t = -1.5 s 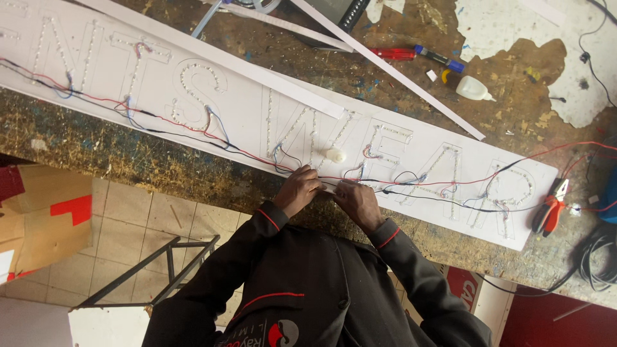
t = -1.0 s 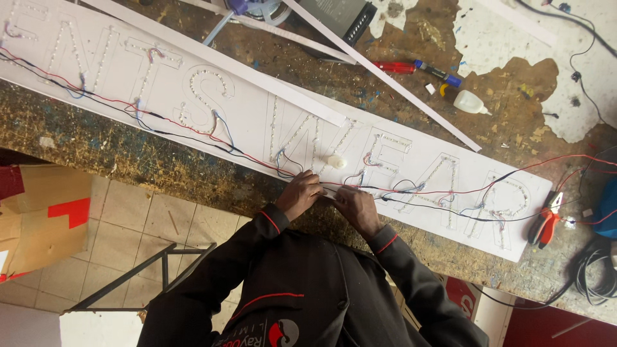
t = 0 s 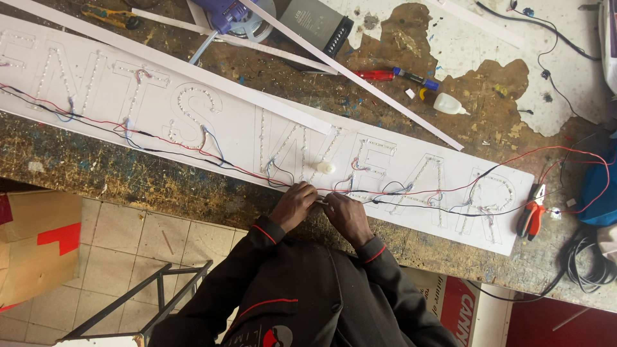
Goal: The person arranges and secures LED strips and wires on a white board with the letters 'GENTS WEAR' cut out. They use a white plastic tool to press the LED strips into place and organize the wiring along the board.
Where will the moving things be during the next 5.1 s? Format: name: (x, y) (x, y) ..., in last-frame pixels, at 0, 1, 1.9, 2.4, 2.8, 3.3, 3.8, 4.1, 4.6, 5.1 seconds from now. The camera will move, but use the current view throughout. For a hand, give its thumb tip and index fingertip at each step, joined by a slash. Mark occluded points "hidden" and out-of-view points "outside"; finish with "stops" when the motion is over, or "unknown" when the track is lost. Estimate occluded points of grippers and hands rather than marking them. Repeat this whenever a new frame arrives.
white sign board with LED letters and wires: (258, 137) (258, 137) (206, 112) (170, 94) stops
long white plastic edging strip: (193, 73) (193, 73) (193, 73) (193, 73) (193, 73) (193, 73) (193, 73) (136, 54) (105, 68) (165, 102)
left hand: (315, 200)/(315, 200) (312, 197)/(313, 202) (262, 177)/(268, 178) (226, 158)/(229, 158) (232, 161)/(237, 160) (223, 134)/(222, 107) (242, 139)/(257, 115) (272, 142)/(277, 137) (243, 123)/(256, 123) (278, 167)/(285, 166)
right hand: (325, 207)/(326, 204) (320, 204)/(327, 206) (275, 184)/(280, 183) (235, 164)/(240, 162) (242, 164)/(247, 162) (231, 142)/(226, 127) (270, 117)/(272, 103) (281, 127)/(284, 110) (269, 144)/(273, 145) (297, 176)/(296, 170)

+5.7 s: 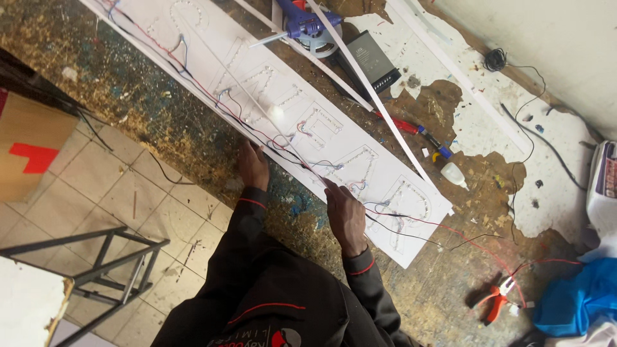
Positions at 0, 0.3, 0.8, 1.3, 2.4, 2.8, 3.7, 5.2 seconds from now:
white sign board with LED letters and wires: (236, 66) (225, 60) (213, 27) outside outside (215, 22) stops
long white plastic edging strip: (246, 94) (235, 120) (218, 97) (182, 62) (187, 56) (229, 97) (197, 107) (267, 151)
left hand: (261, 147)/(249, 139) (256, 137)/(246, 132) (241, 111)/(232, 110) (194, 70)/(185, 68) (214, 69)/(207, 66) (255, 117)/(246, 119) (200, 104)/(187, 99) (221, 103)/(208, 100)
right hand: (327, 193)/(322, 181) (331, 198)/(324, 187) (295, 166)/(289, 153) (242, 118)/(236, 107) (285, 149)/(279, 145) (279, 154)/(278, 153) (282, 170)/(272, 161) (331, 195)/(329, 195)

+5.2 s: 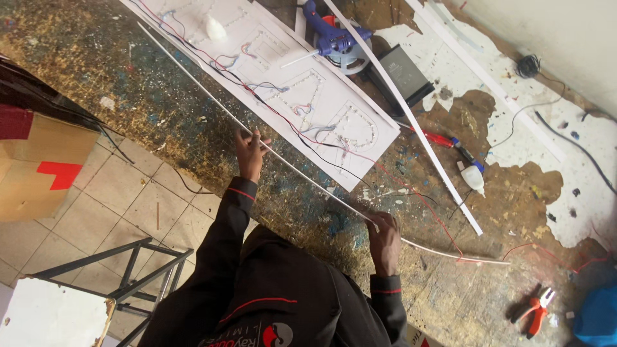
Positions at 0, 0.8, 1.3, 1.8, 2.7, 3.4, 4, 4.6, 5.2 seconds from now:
long white plastic edging strip: (299, 173) (267, 169) (368, 213) (403, 236) (369, 194) (368, 189) (350, 163) (329, 117) (319, 114)
left hand: (255, 130)/(240, 127) (217, 127)/(202, 119) (312, 167)/(296, 156) (294, 153)/(277, 146) (210, 82)/(198, 76) (215, 75)/(200, 64) (217, 84)/(206, 76) (213, 73)/(202, 67) (211, 67)/(202, 64)
right hand: (366, 218)/(364, 218) (390, 249)/(389, 241) (332, 193)/(329, 187) (341, 196)/(338, 196) (283, 141)/(282, 137) (280, 132)/(281, 131) (244, 96)/(241, 92) (223, 71)/(219, 67) (215, 67)/(214, 68)

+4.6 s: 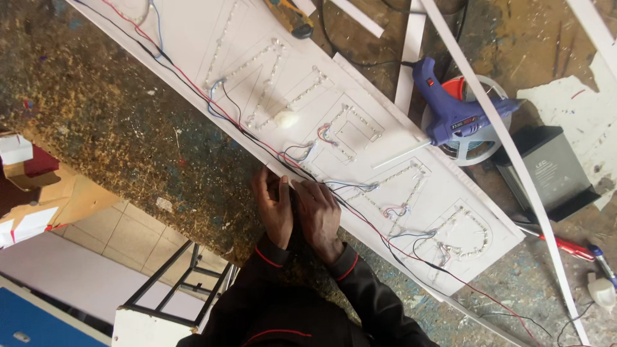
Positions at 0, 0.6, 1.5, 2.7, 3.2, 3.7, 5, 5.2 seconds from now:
long white plastic edging strip: (453, 304) (445, 320) (397, 309) (398, 311) (402, 314) (411, 314) (418, 325) (411, 331)
small white glue bottle: (285, 119) (285, 119) (293, 147) (293, 161) (293, 161) (295, 159) (299, 134) (299, 134)
left hand: (283, 178)/(267, 165) (282, 177)/(268, 165) (276, 179)/(268, 175) (273, 180)/(265, 175) (274, 178)/(265, 173) (273, 179)/(266, 176) stops
right hand: (298, 189)/(293, 183) (290, 192)/(287, 189) (281, 149)/(284, 143) (279, 164)/(288, 165) (277, 165)/(286, 164) (273, 165)/(287, 162) (289, 204)/(287, 200) (283, 205)/(287, 201)

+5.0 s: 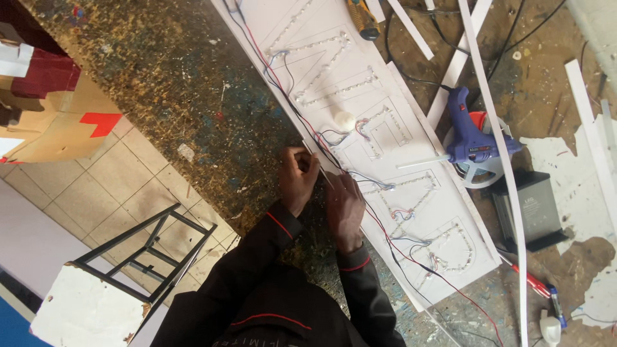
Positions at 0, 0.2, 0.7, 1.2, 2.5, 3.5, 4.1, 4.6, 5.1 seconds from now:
long white plastic edging strip: (424, 310) (419, 313) (415, 314) (411, 312) (435, 334) (427, 331) (432, 327) (436, 333) (442, 336)
left hand: (314, 155)/(304, 153) (317, 156)/(306, 153) (315, 156)/(304, 151) (316, 156)/(305, 150) (303, 134)/(303, 129) (302, 133)/(305, 131) (302, 132)/(303, 132) (302, 135)/(303, 134) (307, 150)/(316, 134)
right hand: (324, 180)/(322, 175) (320, 178)/(323, 176) (319, 179)/(324, 177) (321, 176)/(325, 176) (314, 164)/(320, 164) (312, 156)/(321, 161) (314, 156)/(322, 159) (315, 160)/(321, 161) (325, 173)/(330, 175)

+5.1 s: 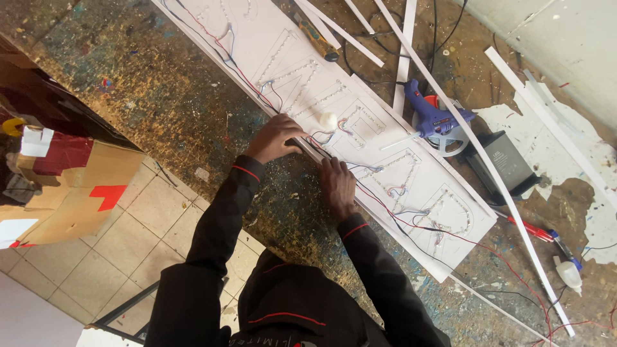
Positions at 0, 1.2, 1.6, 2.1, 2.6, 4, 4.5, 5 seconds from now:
long white plastic edging strip: (458, 281) (456, 277) (455, 280) (456, 276) (461, 268) (463, 241) (462, 245) (464, 247)
small white glue bottle: (328, 121) (328, 121) (328, 121) (328, 121) (328, 121) (326, 153) (346, 164) (357, 175)
left hand: (301, 150)/(305, 136) (311, 156)/(312, 155) (312, 156)/(312, 155) (323, 163)/(325, 154) (345, 178)/(309, 151) (343, 182)/(318, 162) (343, 181)/(319, 160) (344, 180)/(318, 156)
right hand: (320, 167)/(324, 170) (340, 185)/(343, 189) (341, 186)/(344, 191) (342, 186)/(344, 191) (342, 184)/(344, 189) (326, 142)/(335, 141) (341, 154)/(349, 152) (353, 167)/(360, 163)

